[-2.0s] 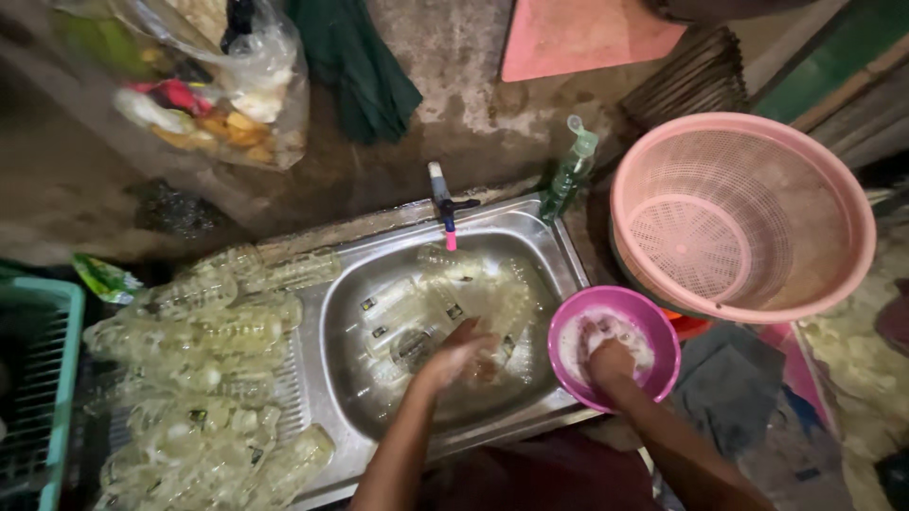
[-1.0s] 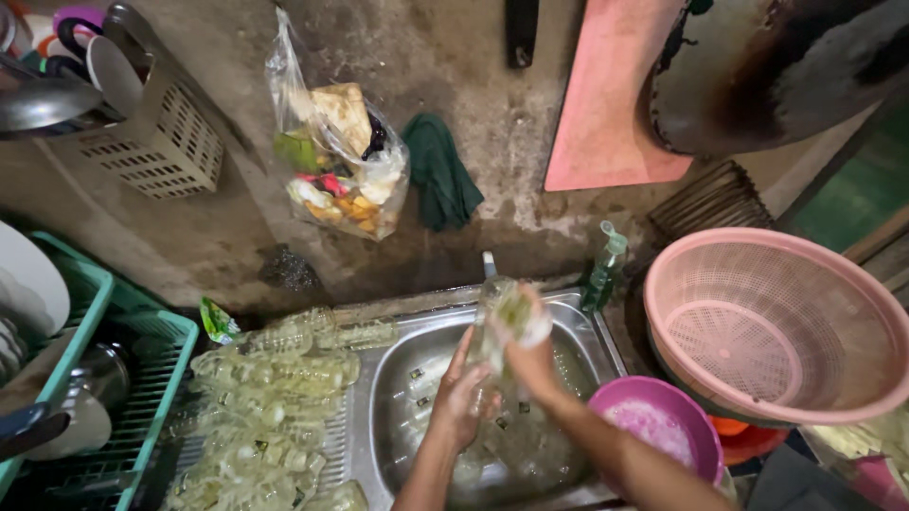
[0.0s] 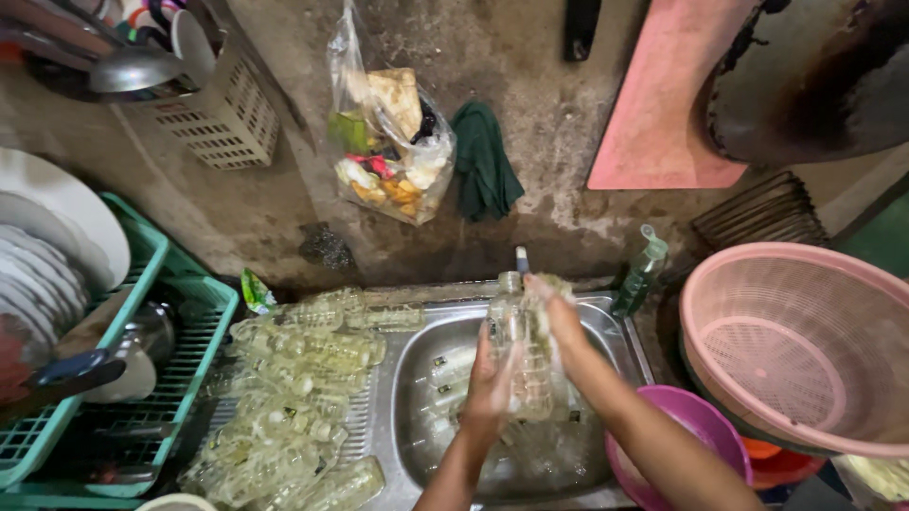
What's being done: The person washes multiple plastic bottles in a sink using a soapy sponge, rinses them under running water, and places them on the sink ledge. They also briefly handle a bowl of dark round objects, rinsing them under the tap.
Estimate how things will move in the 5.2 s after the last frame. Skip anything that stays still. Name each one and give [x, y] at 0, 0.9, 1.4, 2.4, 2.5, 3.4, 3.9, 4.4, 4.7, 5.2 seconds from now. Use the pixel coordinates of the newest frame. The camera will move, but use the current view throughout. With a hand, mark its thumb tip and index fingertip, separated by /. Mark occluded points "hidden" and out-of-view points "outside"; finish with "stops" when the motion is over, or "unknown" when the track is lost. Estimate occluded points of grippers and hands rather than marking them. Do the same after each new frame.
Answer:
soapy yellow-green sponge: [548, 298] [528, 294] [482, 302] [470, 318] [487, 306] [516, 449] [510, 323] [483, 352] [478, 350] [405, 417]
clear plastic bottle: [520, 348] [517, 390] [488, 424] [505, 441] [512, 422] [457, 421] [490, 398] [455, 380] [429, 391] [274, 395]
left hand: [516, 352]/[491, 315] [512, 395]/[535, 377] [486, 412]/[504, 368] [502, 424]/[504, 387] [529, 428]/[479, 387] [439, 387]/[459, 381] [479, 400]/[477, 362] [462, 377]/[433, 349] [442, 379]/[417, 354] [297, 388]/[281, 415]
right hand: [524, 283]/[518, 281] [509, 311]/[502, 279] [469, 325]/[452, 290] [457, 346]/[437, 316] [461, 330]/[453, 310] [501, 479]/[482, 470] [488, 322]/[489, 293] [463, 370]/[463, 344] [468, 345]/[457, 362] [383, 412]/[375, 423]

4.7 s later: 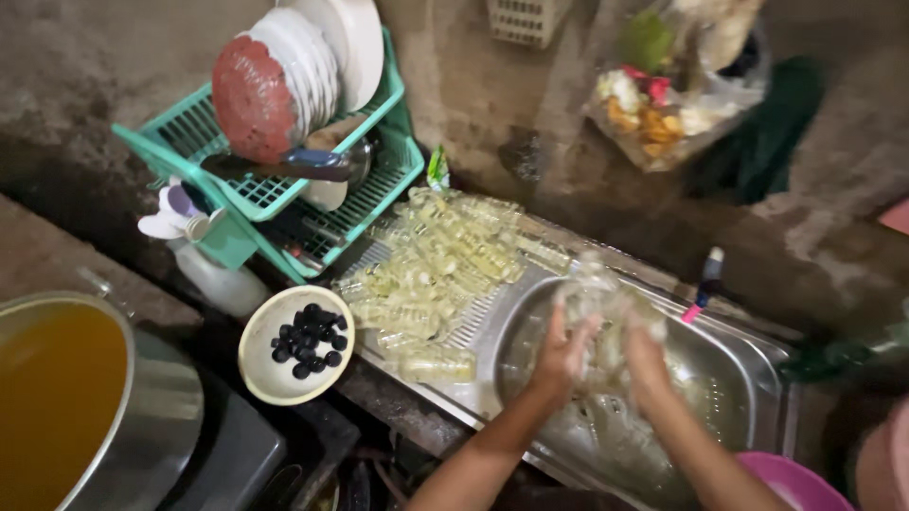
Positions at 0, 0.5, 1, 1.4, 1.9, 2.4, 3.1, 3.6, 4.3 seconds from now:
soapy yellow-green sponge: [633, 315] [538, 332] [637, 327] [729, 414] [729, 502] outside [736, 357] [758, 320] [694, 322]
clear plastic bottle: [591, 321] [425, 253] [436, 255] stops
clear plastic bottle: hidden hidden hidden [628, 418] [600, 412] [589, 409] [678, 375] [692, 352] [668, 297]
left hand: [589, 320]/[570, 286] [437, 258]/[409, 273] [502, 277]/[459, 252] [615, 406]/[616, 387] [612, 453]/[581, 403] [605, 441]/[556, 404] [665, 378]/[664, 363] [672, 343]/[670, 310] [662, 299]/[653, 272]
right hand: [627, 306]/[603, 315] [521, 316]/[507, 322] [639, 306]/[626, 309] [734, 387]/[733, 393] [719, 484]/[726, 498] outside [722, 346]/[725, 333] [732, 314]/[744, 296] [682, 314]/[719, 294]

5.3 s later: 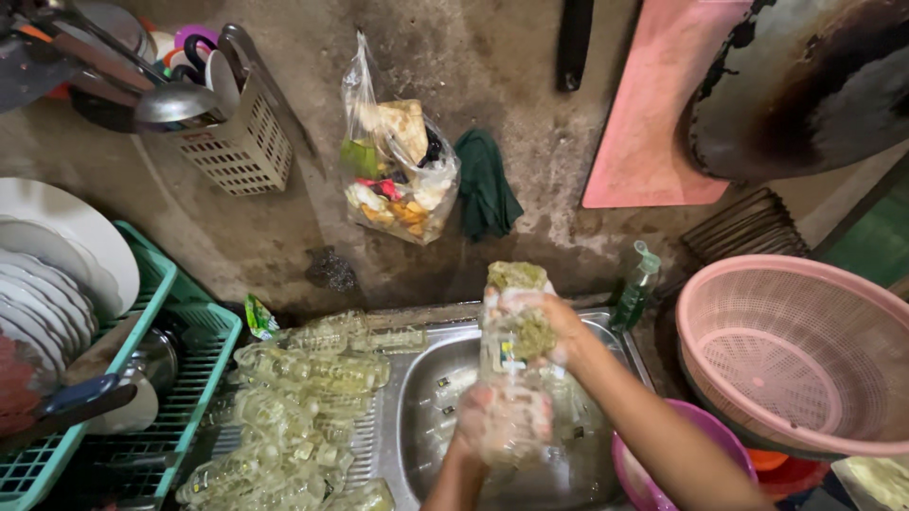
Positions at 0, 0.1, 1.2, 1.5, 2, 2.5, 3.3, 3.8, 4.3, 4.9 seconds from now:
soapy yellow-green sponge: [523, 301] [523, 306] [482, 385] [503, 382] [458, 422] [436, 468] [398, 506] [418, 498] [470, 483] [551, 458]
clear plastic bottle: [511, 386] [518, 391] [472, 377] [483, 373] [396, 401] [393, 466] [359, 476] [361, 467] [365, 470] [371, 472]
clear yellowish plastic bottle: [362, 500] [362, 500] [362, 500] [362, 500] [362, 500] [362, 500] outside outside stops
left hand: [490, 396]/[546, 387] [508, 399]/[549, 384] [455, 345]/[492, 356] [474, 357]/[504, 361] [391, 393]/[374, 401] [408, 476]/[389, 460] outside outside/[377, 494] [399, 499]/[391, 476] [487, 507]/[479, 483]
right hand: [507, 303]/[495, 293] [507, 306]/[497, 291] [476, 401]/[470, 371] [494, 380]/[489, 346] [449, 427]/[444, 412] [419, 466]/[417, 463] [388, 510]/[382, 500] [407, 497]/[399, 492] [461, 471]/[457, 479] [550, 445]/[542, 442]

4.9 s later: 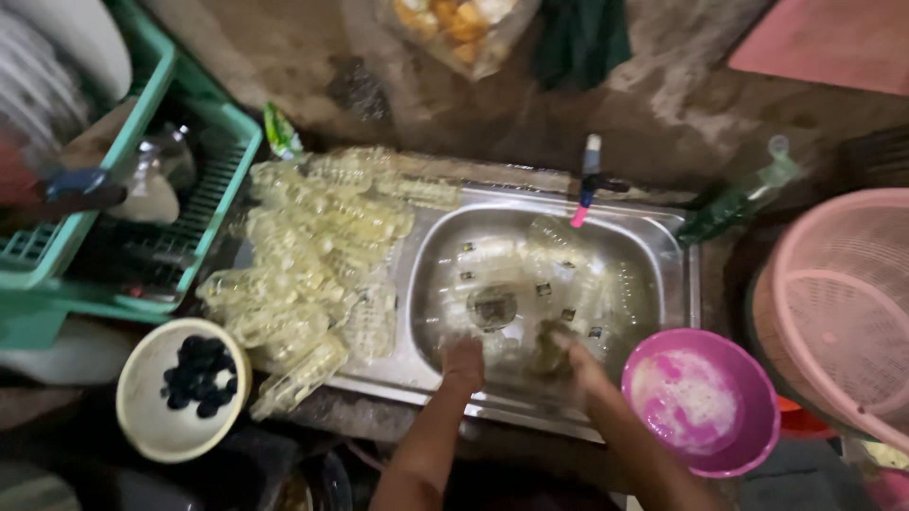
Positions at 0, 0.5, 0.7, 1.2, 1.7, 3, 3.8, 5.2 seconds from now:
soapy yellow-green sponge: [551, 348] [554, 361] [577, 349] [564, 252] [579, 232] [574, 218] [554, 277] [580, 232]
clear plastic bottle: [469, 341] [488, 350] [505, 343] [527, 286] [539, 260] [553, 274] [518, 270] [537, 322]
left hand: [478, 368]/[475, 346] [501, 380]/[494, 341] [522, 362]/[512, 341] [520, 284]/[514, 263] [523, 266]/[517, 234] [567, 325]/[556, 261] [522, 244]/[521, 224] [532, 310]/[576, 295]
right hand: [554, 337]/[547, 331] [572, 345]/[546, 350] [587, 329]/[574, 332] [564, 260]/[564, 241] [571, 226]/[558, 223] [554, 221]/[569, 181] [542, 288]/[533, 269] [563, 227]/[558, 211]

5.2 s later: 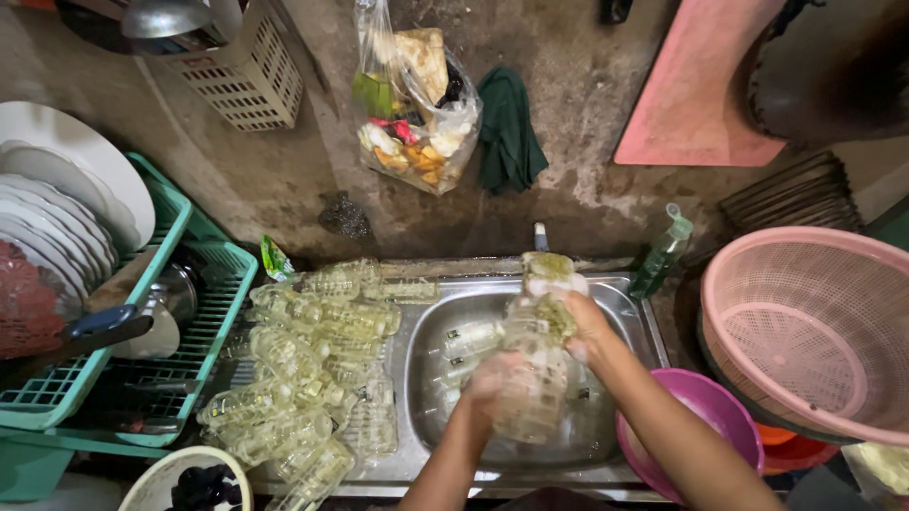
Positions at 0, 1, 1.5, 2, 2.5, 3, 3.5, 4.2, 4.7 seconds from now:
soapy yellow-green sponge: [551, 290] [524, 329] [479, 398] [416, 434] [411, 444] [428, 443] [564, 396] [653, 431] [664, 408]
clear plastic bottle: [531, 372] [497, 354] [415, 374] [352, 421] [344, 413] [355, 402] [350, 421] stops
clear plastic bottle: hidden hidden hidden [560, 417] [560, 417] [560, 417] [570, 397] [580, 376] [582, 386]
left hand: [524, 356]/[558, 342] [510, 347]/[512, 329] [441, 379]/[398, 378] [375, 440]/[342, 424] [376, 439]/[355, 409] [390, 424]/[373, 396] [518, 413]/[516, 409] [607, 427]/[575, 386] [555, 415]/[560, 395]
right hand: [537, 288]/[530, 276] [508, 344]/[517, 309] [453, 382]/[447, 396] [409, 434]/[412, 439] [402, 443]/[390, 436] [418, 436]/[411, 437] [561, 383]/[554, 389] [635, 456]/[653, 439] [649, 388]/[641, 384]

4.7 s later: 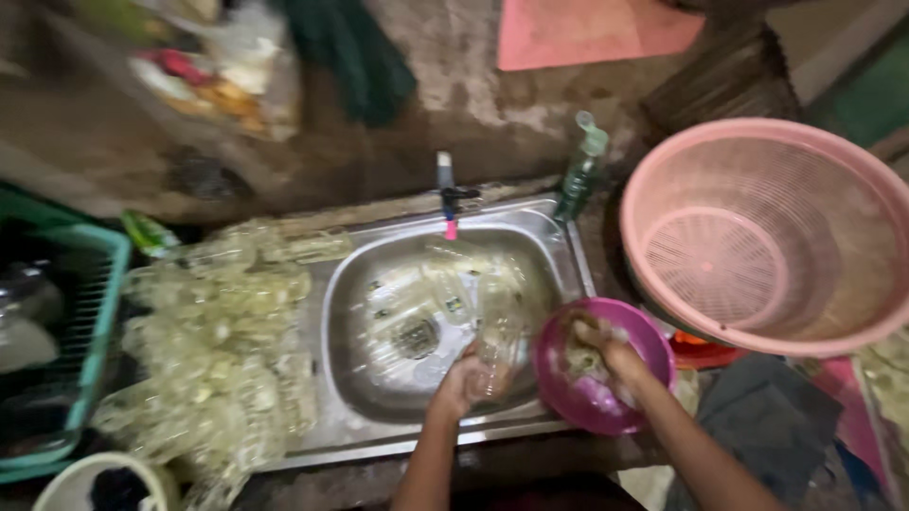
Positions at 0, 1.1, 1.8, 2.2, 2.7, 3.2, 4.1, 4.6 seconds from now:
soapy yellow-green sponge: [585, 345] [415, 290] [434, 212] [429, 229] [398, 318] [391, 312] [406, 276] [367, 318]
clear plastic bottle: [497, 341] [353, 306] [392, 316] [384, 359] [365, 304] [347, 296] [339, 331] [309, 356]
left hand: [484, 365]/[491, 341] [387, 295]/[373, 268] [450, 345]/[421, 288] [420, 350]/[453, 324] [385, 295]/[405, 272] [366, 293]/[396, 276] [372, 294]/[389, 273] [362, 328]/[374, 303]
right hand: [569, 328]/[563, 323] [401, 282]/[418, 247] [415, 234]/[414, 208] [404, 245]/[405, 225] [372, 339]/[379, 306] [370, 340]/[370, 291] [397, 290]/[396, 271] [354, 334]/[345, 301]

